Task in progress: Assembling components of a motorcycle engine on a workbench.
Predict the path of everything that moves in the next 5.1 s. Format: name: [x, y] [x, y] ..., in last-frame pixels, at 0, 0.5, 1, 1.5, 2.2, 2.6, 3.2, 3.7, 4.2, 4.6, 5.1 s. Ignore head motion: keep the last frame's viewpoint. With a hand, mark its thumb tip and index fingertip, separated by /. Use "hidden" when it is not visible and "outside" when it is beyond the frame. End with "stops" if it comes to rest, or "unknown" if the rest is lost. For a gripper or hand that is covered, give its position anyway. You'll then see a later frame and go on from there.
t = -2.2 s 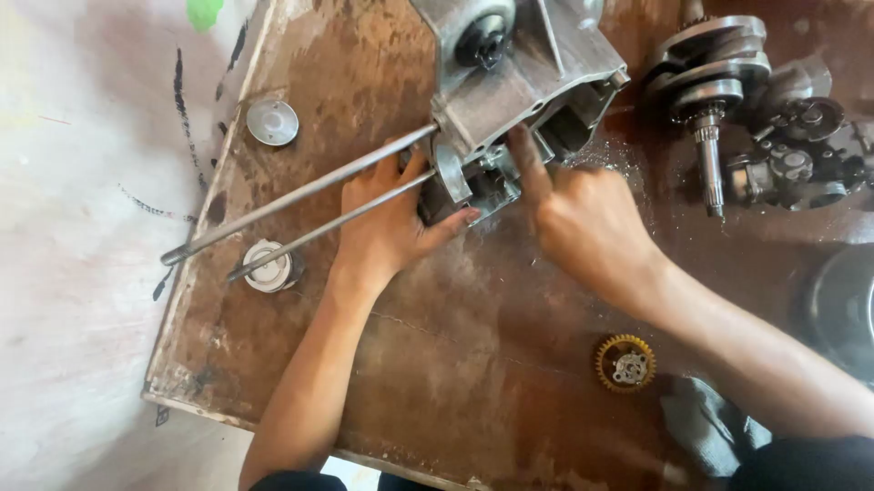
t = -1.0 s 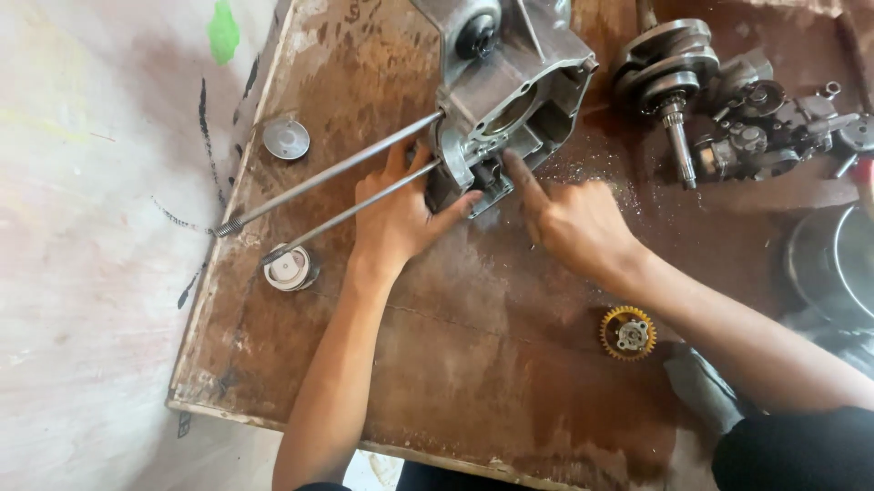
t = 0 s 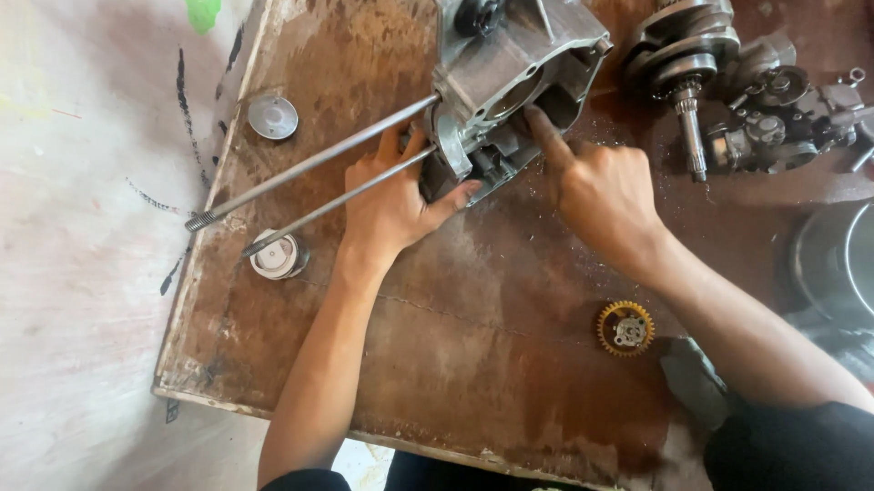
left hand: [480, 187]/[423, 113] [483, 192]/[428, 115] [481, 187]/[424, 119] [479, 187]/[426, 113] [475, 189]/[427, 121] [474, 189]/[427, 121] [474, 187]/[427, 116] [468, 186]/[436, 123] [467, 187]/[434, 121] [462, 187]/[433, 135] [471, 188]/[437, 125]
right hand: [564, 157]/[540, 98] [576, 157]/[544, 97] [552, 146]/[533, 96] [542, 165]/[528, 118] [570, 113]/[571, 80] [574, 109]/[572, 68] [564, 103]/[562, 74] [563, 91]/[571, 71] [564, 88]/[568, 65] [557, 117]/[553, 91] [512, 179]/[501, 148]

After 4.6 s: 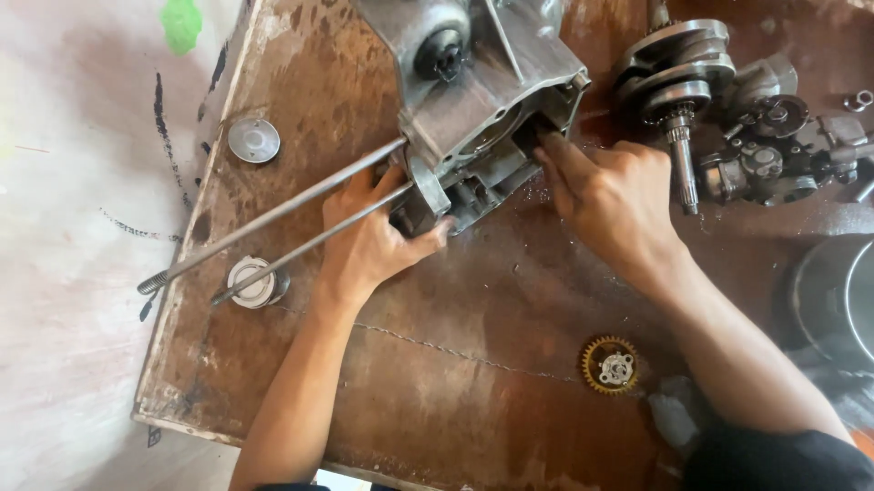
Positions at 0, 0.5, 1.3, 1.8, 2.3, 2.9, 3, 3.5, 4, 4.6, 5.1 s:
aluminium crankcase half with two long studs: [474, 109] [480, 110] [487, 114] [491, 110] [487, 109] [484, 106] [487, 102] [494, 103] [501, 107] [508, 96] [511, 94]
small dark piece of sandpaper: hidden hidden hidden hidden hidden hidden hidden [462, 189] [447, 203] [438, 196] [438, 189]
left hand: [446, 222]/[417, 168] [455, 224]/[420, 159] [457, 224]/[419, 157] [458, 227]/[418, 158] [457, 223]/[414, 154] [458, 225]/[423, 155] [461, 223]/[421, 151] [461, 223]/[416, 152] [462, 232]/[423, 150] [462, 232]/[434, 162] [458, 236]/[431, 163]
right hand: [545, 153]/[542, 127] [498, 215]/[488, 184] [481, 222]/[462, 191] [496, 204]/[478, 167] [504, 217]/[474, 164] [529, 184]/[520, 143] [505, 218]/[496, 170] [501, 211]/[483, 184] [503, 230]/[455, 204] [486, 223]/[441, 200] [480, 215]/[447, 190]

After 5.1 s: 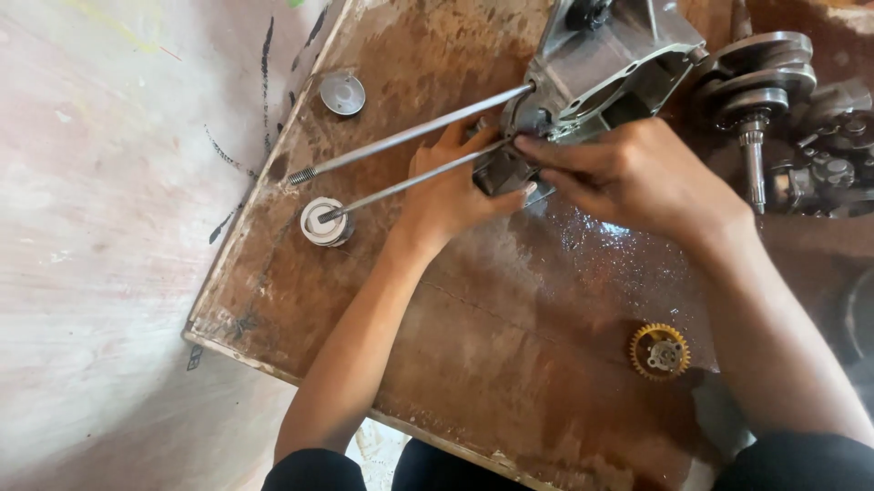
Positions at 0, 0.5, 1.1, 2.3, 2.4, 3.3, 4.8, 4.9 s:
right hand: [556, 177]/[528, 150] [550, 174]/[544, 138] [549, 161]/[534, 145] [562, 165]/[529, 140] [558, 160]/[527, 138] [557, 164]/[522, 137] [535, 152]/[528, 138] [539, 162]/[526, 141]

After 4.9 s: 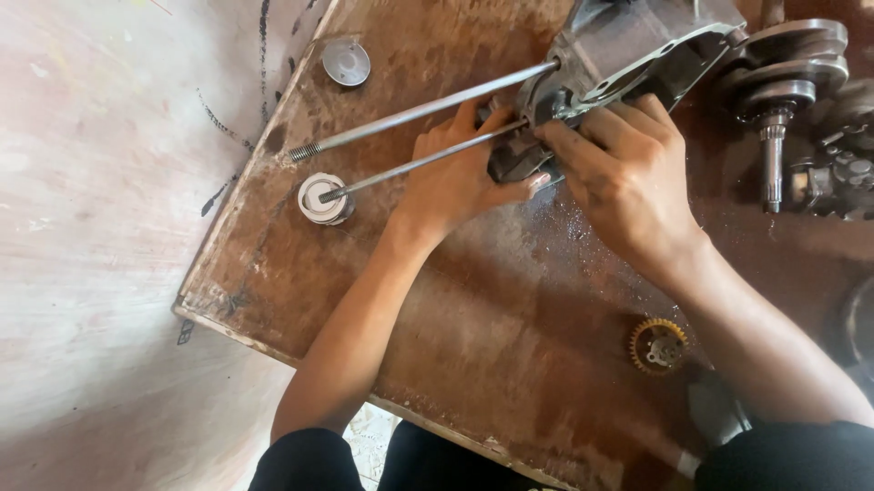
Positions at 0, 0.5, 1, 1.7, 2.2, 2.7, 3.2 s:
aluminium crankcase half with two long studs: [625, 49] [624, 54] [617, 55] stops
left hand: [535, 196]/[514, 109] [538, 191]/[523, 106] [536, 188]/[526, 117] [539, 188]/[522, 114] [536, 188]/[518, 107] [535, 186]/[519, 116] [534, 177]/[514, 110]
right hand: [560, 149]/[548, 126] [565, 146]/[552, 131] [561, 131]/[545, 106] [560, 150]/[552, 137] [547, 126]/[549, 116] [565, 151]/[557, 139] [547, 150]/[547, 145]

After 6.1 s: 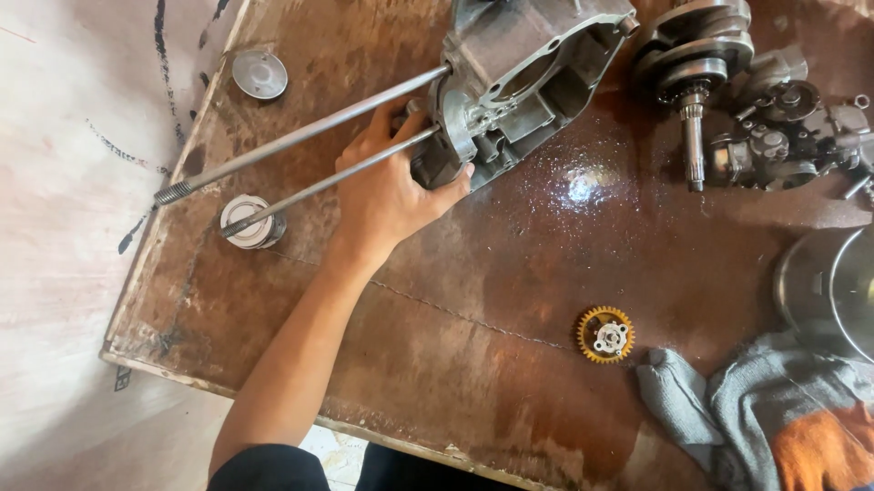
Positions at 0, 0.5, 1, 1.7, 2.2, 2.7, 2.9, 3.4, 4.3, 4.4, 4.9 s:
aluminium crankcase half with two long studs: [522, 57] [520, 55] [526, 57] [529, 64] [518, 72] [516, 75] [517, 75] [511, 74] stops
small dark piece of sandpaper: hidden hidden hidden [522, 125] [506, 130] [496, 134] [523, 112] [535, 108] [506, 125] [526, 117] [513, 134]
left hand: [467, 172]/[426, 107] [466, 172]/[428, 108] [467, 178]/[429, 113] [464, 187]/[433, 121] stops

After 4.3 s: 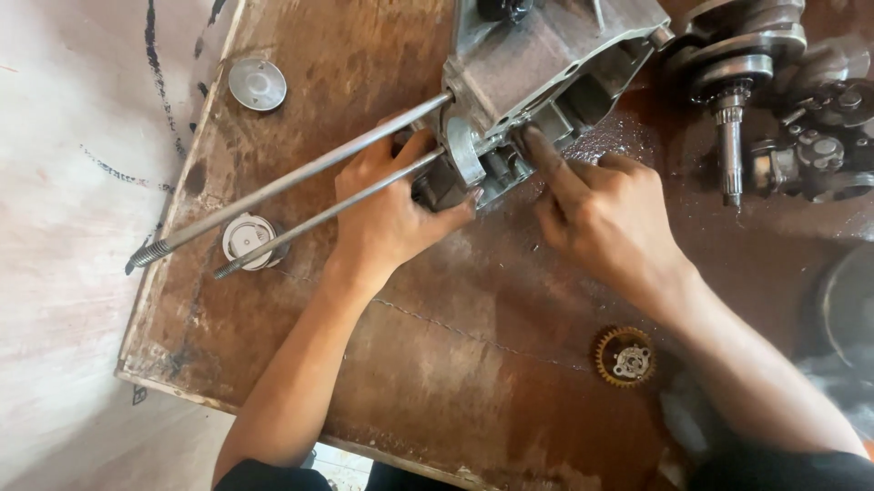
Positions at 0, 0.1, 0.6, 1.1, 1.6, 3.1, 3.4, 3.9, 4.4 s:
aluminium crankcase half with two long studs: [530, 71] [527, 69] [529, 70] [532, 73] [532, 71] [555, 61] [558, 61] stops
small dark piece of sandpaper: [526, 131] [549, 121] [533, 141] [529, 138] [537, 123] [477, 132] [504, 129] [486, 143] [489, 123]
right hand: [558, 188]/[540, 124] [575, 175]/[558, 115] [565, 181]/[541, 129] [572, 188]/[545, 135] [560, 195]/[541, 125] [537, 182]/[477, 136] [558, 162]/[481, 140] [549, 160]/[467, 150] [549, 143]/[481, 134]

